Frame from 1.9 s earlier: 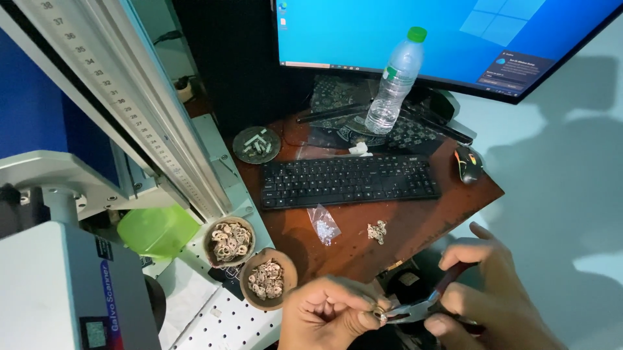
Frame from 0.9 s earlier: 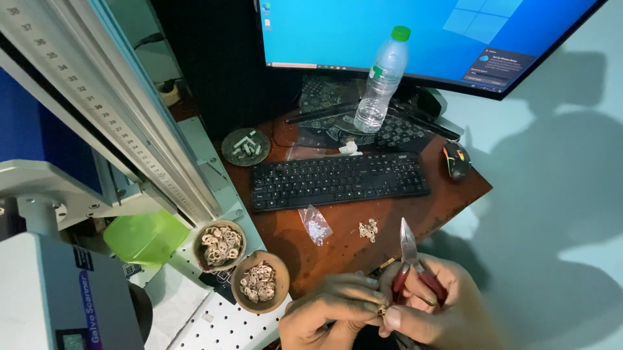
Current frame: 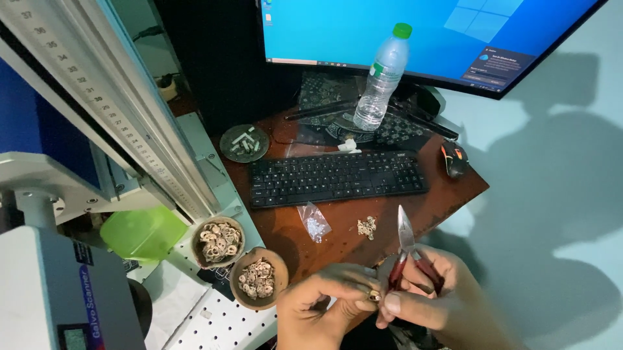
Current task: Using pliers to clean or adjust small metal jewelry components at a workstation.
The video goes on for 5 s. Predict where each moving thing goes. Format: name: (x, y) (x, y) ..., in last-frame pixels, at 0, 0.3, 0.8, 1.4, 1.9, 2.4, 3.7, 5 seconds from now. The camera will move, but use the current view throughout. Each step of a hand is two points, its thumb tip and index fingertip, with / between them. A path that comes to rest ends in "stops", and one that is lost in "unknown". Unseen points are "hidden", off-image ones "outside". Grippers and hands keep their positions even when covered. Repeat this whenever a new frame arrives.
red-handled needle-nose pliers: (409, 253) (405, 252) (401, 252) (405, 250) (419, 295) (416, 295) (426, 312) (425, 328)
small gold jewelry piece: (375, 296) (376, 294) (376, 297) (363, 291) (364, 301) (370, 306) (376, 323) (376, 333)
left hand: (374, 297)/(364, 297) (375, 294)/(366, 296) (377, 297)/(369, 300) (360, 299)/(356, 286) (360, 301)/(357, 286) (366, 305)/(362, 289) (380, 321)/(369, 311) (366, 345)/(366, 322)
right hand: (383, 296)/(379, 290) (379, 295)/(405, 290) (377, 300)/(409, 291) (400, 267)/(380, 283) (418, 289)/(437, 298) (416, 298)/(436, 316) (426, 310)/(459, 325) (425, 317)/(459, 336)

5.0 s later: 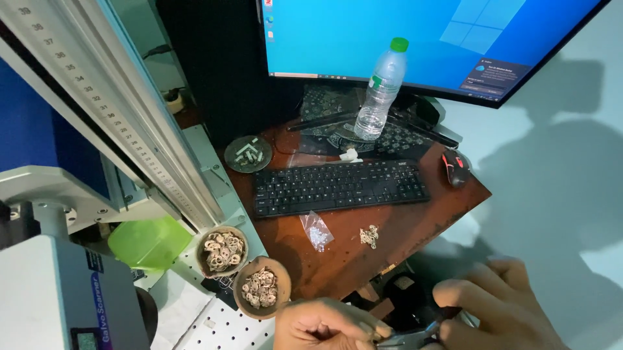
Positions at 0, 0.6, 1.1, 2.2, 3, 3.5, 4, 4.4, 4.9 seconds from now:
red-handled needle-nose pliers: (424, 335) (420, 325) (418, 328) (413, 330) (411, 330) (417, 329) (416, 334) stops
small gold jewelry piece: (375, 339) (368, 328) (369, 330) (363, 321) (360, 325) (364, 329) (366, 333) (366, 338) (367, 340)
left hand: outside/(365, 328) (352, 348)/(349, 323) (353, 345)/(350, 327) (357, 333)/(350, 324) (352, 340)/(346, 330) (342, 347)/(345, 333) outside/(347, 337) outside/(351, 334) (354, 345)/(349, 325)
right hand: (423, 324)/(458, 343) (418, 319)/(457, 340) (412, 322)/(445, 333) (440, 322)/(441, 304) (430, 319)/(439, 299) (430, 315)/(444, 292) (441, 308)/(438, 311) (450, 324)/(441, 309) (416, 323)/(434, 331)

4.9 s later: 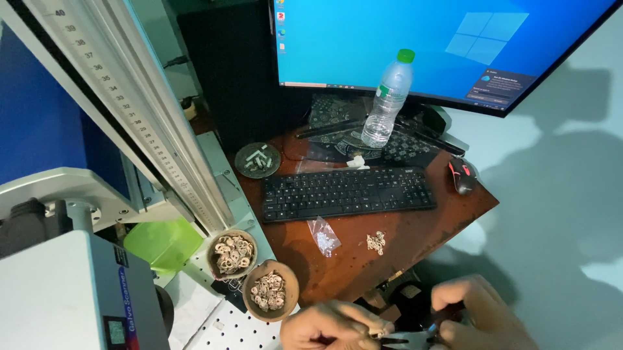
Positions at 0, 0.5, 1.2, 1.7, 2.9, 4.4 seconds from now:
red-handled needle-nose pliers: (426, 337) (424, 330) (425, 334) (424, 334) (420, 330) (413, 317)
small gold jewelry piece: (376, 338) (374, 323) (374, 331) (370, 328) (371, 323) hidden
left hand: (363, 343)/(359, 324) (370, 326)/(359, 317) (364, 341)/(357, 321) (364, 340)/(353, 320) (366, 326)/(355, 311) (359, 277)/(354, 255)
right hand: (423, 327)/(441, 334) (418, 310)/(445, 342) (451, 313)/(449, 310) (456, 315)/(456, 303) (462, 313)/(462, 305) (411, 313)/(407, 335)

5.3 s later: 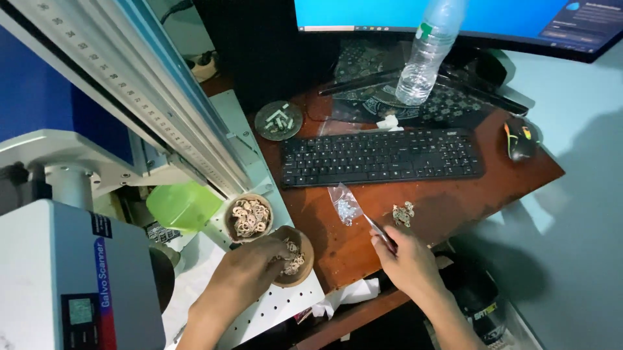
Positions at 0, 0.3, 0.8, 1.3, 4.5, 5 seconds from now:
red-handled needle-nose pliers: (383, 235) (361, 224) (353, 214) (371, 215) hidden (459, 303)
small gold jewelry piece: hidden (289, 250) (338, 257) (349, 241) (424, 317) (406, 312)
left hand: (280, 264)/(283, 260) (282, 256)/(288, 253) (332, 265)/(339, 250) (344, 254)/(352, 233) (433, 327)/(422, 329) (403, 310)/(385, 291)
right hand: (375, 240)/(374, 242) (361, 230)/(364, 227) (356, 225)/(364, 213) (367, 224)/(369, 219) (428, 322)/(465, 319) (410, 310)/(421, 281)

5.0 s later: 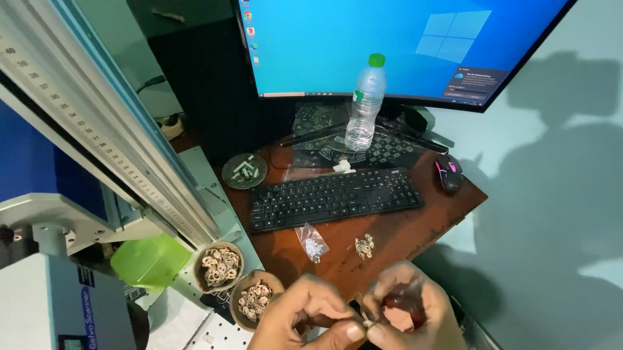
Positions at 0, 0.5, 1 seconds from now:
red-handled needle-nose pliers: (409, 309) (392, 281) (398, 285)
left hand: (363, 320)/(348, 307) (367, 321)/(374, 302) (367, 318)/(373, 306)
right hand: (371, 323)/(379, 297) (379, 311)/(365, 281) (379, 314)/(365, 286)

